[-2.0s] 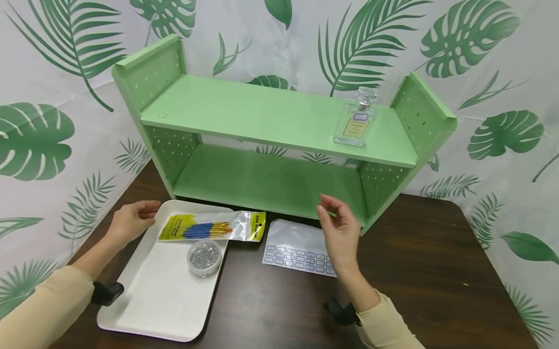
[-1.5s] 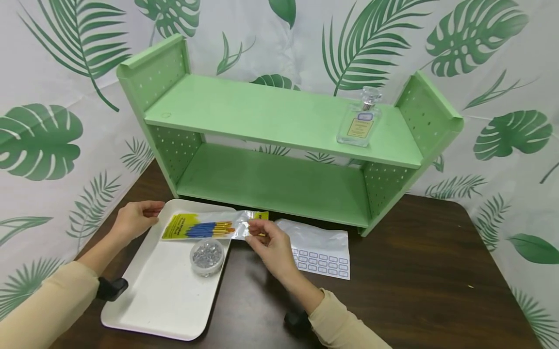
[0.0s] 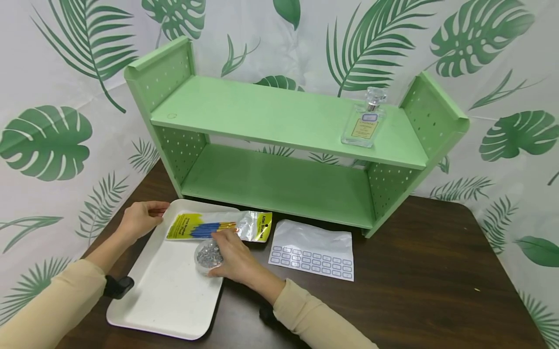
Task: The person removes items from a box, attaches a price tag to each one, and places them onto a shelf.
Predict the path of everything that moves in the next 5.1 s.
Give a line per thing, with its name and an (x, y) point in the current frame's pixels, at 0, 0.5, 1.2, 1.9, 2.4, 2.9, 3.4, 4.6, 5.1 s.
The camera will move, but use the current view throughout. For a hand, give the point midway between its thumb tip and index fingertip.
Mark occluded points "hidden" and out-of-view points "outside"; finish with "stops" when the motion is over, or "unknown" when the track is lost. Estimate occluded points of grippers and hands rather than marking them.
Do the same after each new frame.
clear round jar of metal pins: (210, 258) (210, 259) (225, 251) (299, 278) (309, 286) stops
left hand: (169, 213) (169, 214) (169, 215) (169, 214) (170, 214) (170, 214) (170, 214) (183, 206) (271, 227)
right hand: (213, 253) (213, 255) (229, 249) (303, 275) (313, 284) (314, 285) (316, 279) (352, 244) (353, 244)

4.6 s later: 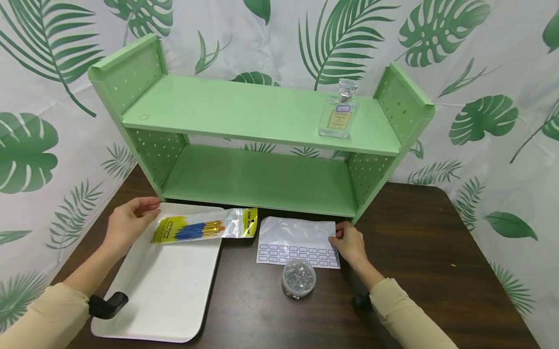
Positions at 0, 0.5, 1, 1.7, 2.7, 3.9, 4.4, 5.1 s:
small blue-bordered price label: (264, 246) (264, 246) (264, 246) (264, 246) (259, 236) (262, 237) (265, 237) (268, 239)
left hand: (164, 208) (256, 223) (262, 229) (265, 231) (260, 228) (268, 240) stops

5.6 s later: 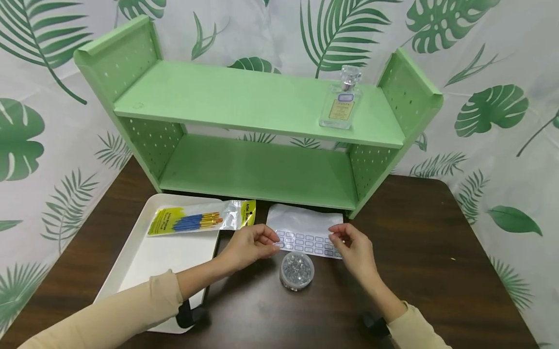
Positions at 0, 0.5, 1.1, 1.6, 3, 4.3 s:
small blue-bordered price label: (279, 244) (294, 261) (294, 285) (295, 287) (294, 287) hidden
left hand: (280, 247) (292, 263) (292, 284) (292, 289) (294, 287) (289, 284)
right hand: (333, 234) (301, 260) (302, 289) (303, 291) (305, 289) (304, 268)

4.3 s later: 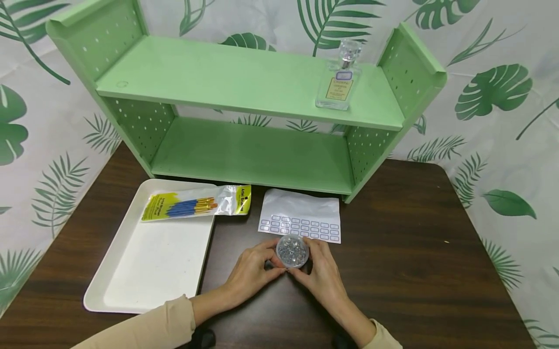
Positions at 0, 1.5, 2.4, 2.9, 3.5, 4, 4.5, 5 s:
clear round jar of metal pins: (292, 253) (293, 255) (292, 257) (292, 257) (290, 256) (267, 216) (225, 134) (198, 77)
small blue-bordered price label: hidden hidden hidden hidden hidden (268, 228) (226, 142) (200, 81)
left hand: (284, 269) (289, 251) (291, 253) (291, 255) (290, 253) (264, 213) (217, 128) (190, 66)
right hand: (300, 254) (301, 256) (389, 154) stops

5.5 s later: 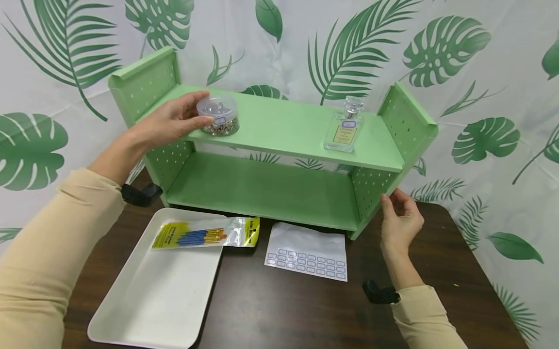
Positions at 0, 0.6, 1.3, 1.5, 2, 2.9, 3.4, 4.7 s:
left hand: (212, 105) (212, 104) (200, 98) (182, 112) (161, 166) (155, 213) (156, 219) (155, 222)
right hand: (390, 191) (390, 190) (390, 190) (389, 190) (393, 194) (325, 208) (274, 227) (247, 243)

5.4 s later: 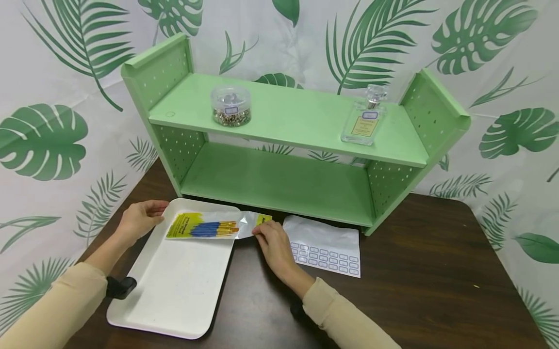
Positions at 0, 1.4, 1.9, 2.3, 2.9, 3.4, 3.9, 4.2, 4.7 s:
yellow packet of paintbrushes: (219, 226) (299, 283) (312, 285) stops
left hand: (168, 212) (170, 212) (171, 211) (170, 212) (171, 212) (171, 211) (171, 212) (171, 212) (208, 194)
right hand: (257, 234) (346, 306) (360, 310) (358, 315) (358, 315) (368, 268) (360, 243) stops

